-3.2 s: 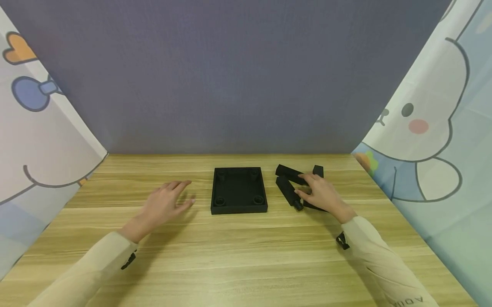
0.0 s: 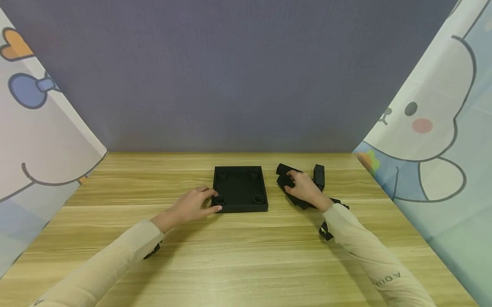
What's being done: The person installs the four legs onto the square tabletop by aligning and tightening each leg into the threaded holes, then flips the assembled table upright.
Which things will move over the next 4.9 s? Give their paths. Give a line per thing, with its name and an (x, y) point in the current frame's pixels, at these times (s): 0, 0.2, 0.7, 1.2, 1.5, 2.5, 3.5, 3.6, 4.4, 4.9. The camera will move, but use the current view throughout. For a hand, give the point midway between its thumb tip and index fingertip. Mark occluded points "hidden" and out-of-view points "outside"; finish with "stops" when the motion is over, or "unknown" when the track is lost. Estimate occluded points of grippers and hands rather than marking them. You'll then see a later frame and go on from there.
black square table leg: (291, 190) (291, 190) (291, 184) (292, 179) (291, 175) (280, 163) (260, 160) (258, 160) (242, 162) (234, 159)
right hand: (287, 183) (287, 181) (288, 177) (290, 169) (289, 166) (282, 156) (263, 152) (261, 153) (243, 154) (234, 151)

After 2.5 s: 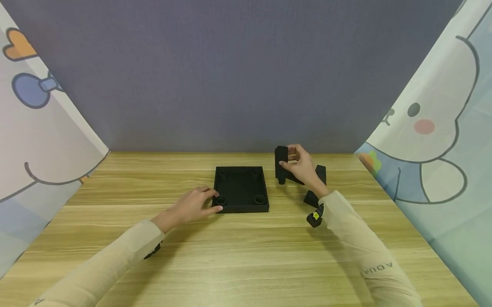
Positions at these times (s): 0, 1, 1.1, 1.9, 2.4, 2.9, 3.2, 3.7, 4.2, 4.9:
black square table leg: (281, 164) (261, 160) (260, 161) (243, 163) (236, 159) (230, 156) (227, 155) (224, 157) stops
right hand: (283, 156) (265, 152) (262, 153) (245, 155) (236, 151) (229, 148) (227, 147) (223, 150) (222, 151) (222, 154)

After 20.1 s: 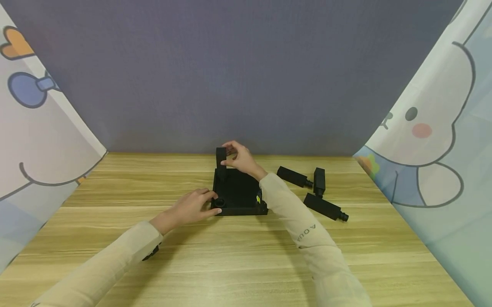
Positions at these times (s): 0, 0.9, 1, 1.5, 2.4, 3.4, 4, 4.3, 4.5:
right hand: (218, 155) (219, 155) (219, 156) (218, 155) (218, 155) (231, 155) (244, 159) (254, 161) (260, 161)

